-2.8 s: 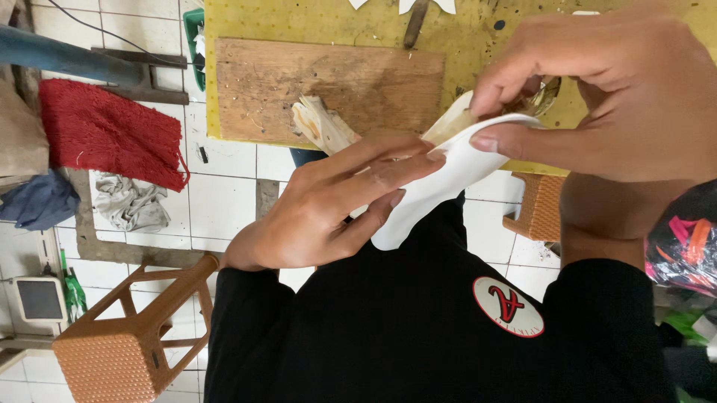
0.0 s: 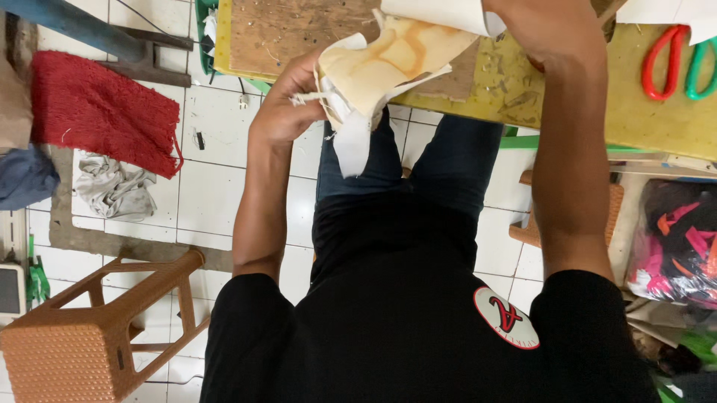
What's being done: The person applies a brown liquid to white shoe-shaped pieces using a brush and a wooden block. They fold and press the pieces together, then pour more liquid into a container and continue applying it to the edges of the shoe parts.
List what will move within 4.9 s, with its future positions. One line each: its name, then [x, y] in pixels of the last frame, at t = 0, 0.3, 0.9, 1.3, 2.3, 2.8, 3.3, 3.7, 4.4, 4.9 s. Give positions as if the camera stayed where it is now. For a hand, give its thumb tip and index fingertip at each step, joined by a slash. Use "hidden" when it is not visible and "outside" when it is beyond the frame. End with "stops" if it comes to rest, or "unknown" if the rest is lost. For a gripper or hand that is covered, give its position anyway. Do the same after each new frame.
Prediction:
cream shoe upper with glue stains: [375, 69] [374, 57] outside [358, 48] outside hidden hidden hidden hidden hidden
white shoe side panel: [437, 13] [433, 10] outside outside outside [439, 4] outside [421, 13] [423, 24] [390, 1]
small wooden-handled tool: outside outside outside outside outside outside outside outside outside [463, 10]
left hand: [335, 112]/[361, 55] [353, 90]/[367, 31] [374, 52]/[370, 56] [394, 93]/[391, 74] outside unknown
right hand: [482, 16]/[522, 10] [477, 43]/[442, 43] outside outside outside [444, 31]/[455, 1] outside [441, 43]/[425, 29] unknown

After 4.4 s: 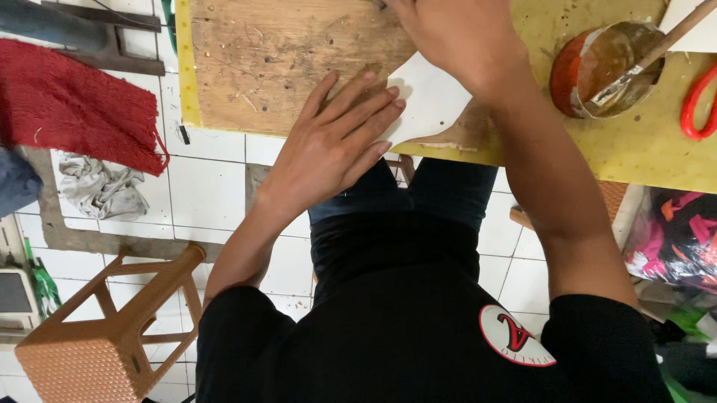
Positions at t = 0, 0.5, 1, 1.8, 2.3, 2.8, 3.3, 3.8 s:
white shoe side panel: [426, 98] [388, 59] [391, 65] [392, 88] [390, 91] [394, 72] [399, 51] [389, 57]
small wooden-handled tool: [443, 43] [476, 81] [456, 98] [451, 105] [451, 110] hidden hidden hidden
left hand: [392, 143]/[402, 102] [414, 172]/[414, 103] [422, 174]/[422, 162] [403, 66]/outside [389, 39]/outside unknown

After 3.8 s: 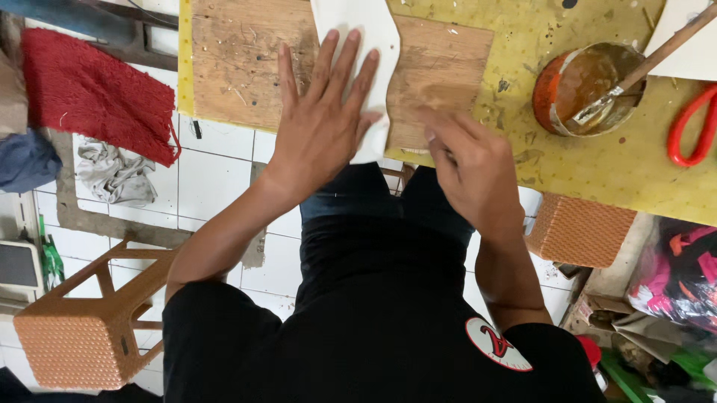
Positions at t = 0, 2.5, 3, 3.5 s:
white shoe side panel: [364, 56] [431, 50] stops
wooden glue brush: [641, 71] hidden hidden outside
plastic bottle of brown liquid: hidden hidden [616, 43] [611, 101]
left hand: [390, 117]/[380, 51] [513, 182]/[531, 141] [621, 58]/outside [540, 147]/[690, 43]

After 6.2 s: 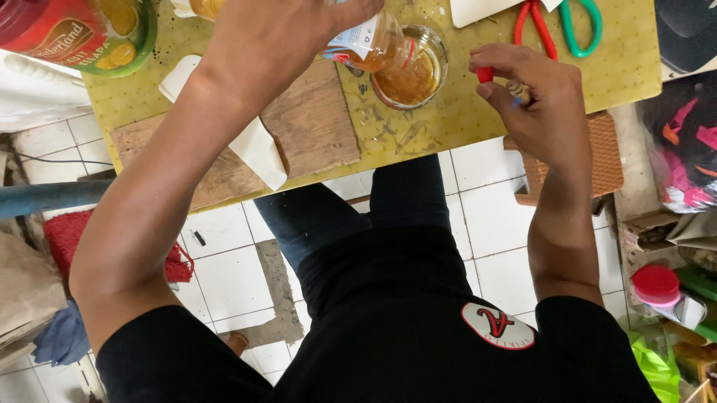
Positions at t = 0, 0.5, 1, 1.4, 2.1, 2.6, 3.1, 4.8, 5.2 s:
wooden glue brush: [516, 92] [515, 89] [516, 88] [521, 75] [506, 61] [492, 62] [463, 85] [447, 141] [441, 132]
plastic bottle of brown liquid: hidden hidden [349, 47] [346, 51] [343, 51] [347, 52] [347, 48] hidden outside
red bottle cap: [485, 74] [484, 74] [484, 71] [482, 59] [466, 59] [447, 60] [430, 56] hidden hidden
right hand: [480, 82]/[473, 62] [478, 81]/[473, 60] [477, 77]/[472, 60] [477, 72]/[473, 46] [457, 71]/[465, 36] [439, 71]/[447, 41] [425, 57]/[431, 35] [427, 146]/[432, 117] [416, 135]/[426, 83]

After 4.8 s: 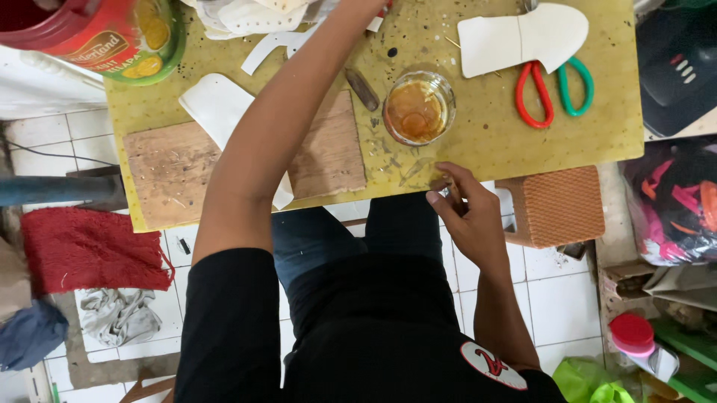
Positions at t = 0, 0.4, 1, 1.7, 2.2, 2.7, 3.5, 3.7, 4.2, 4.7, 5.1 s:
cream shoe upper with glue stains: [263, 13] [263, 13] outside outside outside [210, 25] [161, 86] [156, 94] [117, 119] [112, 124] [71, 142]
wooden glue brush: [451, 190] [447, 182] [458, 131] [462, 127] [462, 18] [375, 43] [337, 154] [330, 152] [338, 123] [307, 62] [281, 8]
right hand: [433, 193]/[439, 167] [424, 182]/[437, 137] [435, 136]/[445, 127] [436, 136]/[433, 84] [397, 38]/outside [311, 43]/[325, 41] [273, 154]/[267, 133] [278, 173]/[274, 140] [306, 128]/[295, 106] outside outside

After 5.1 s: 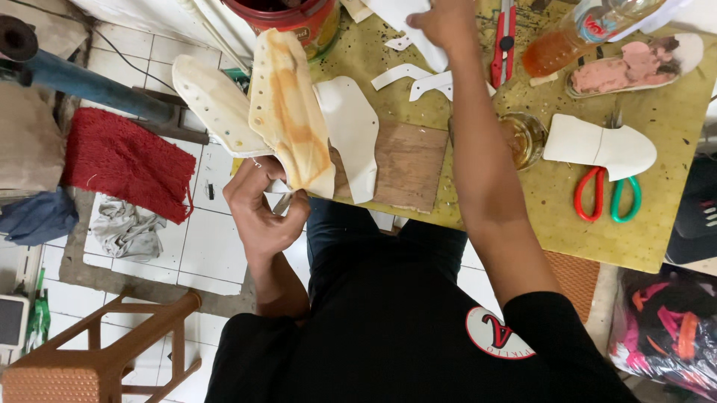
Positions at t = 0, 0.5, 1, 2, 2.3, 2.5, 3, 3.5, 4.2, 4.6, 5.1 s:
cream shoe upper with glue stains: [280, 106] [286, 106] [280, 107] [255, 118] [260, 120] [267, 122] [331, 141] [378, 154] [386, 157] [405, 161] [430, 157]
wooden glue brush: [470, 72] [468, 15] [472, 66] [443, 60] [425, 58] [442, 51] [573, 138] [557, 177] [574, 177] [577, 184] [594, 185]
white shoe side panel: [409, 22] [421, 51] [409, 79] [425, 89] [426, 49] [413, 62] [435, 76] stops
left hand: [294, 196]/[287, 187] [294, 186]/[288, 178] [297, 183]/[289, 174] [282, 182]/[271, 174] [285, 188]/[276, 178] [289, 193]/[278, 183] [345, 190]/[325, 171] [378, 193]/[349, 173] [392, 210]/[362, 177] [403, 205]/[382, 175] [412, 198]/[419, 174]
right hand: [405, 18]/outside [428, 23]/[439, 5] [423, 84]/[408, 19] [425, 71]/[428, 48] [417, 75]/[414, 49] [420, 59]/[418, 25] [582, 127]/[552, 124] [545, 167]/[543, 164] [561, 161]/[554, 163] [571, 168]/[555, 183] [617, 176]/[596, 180]

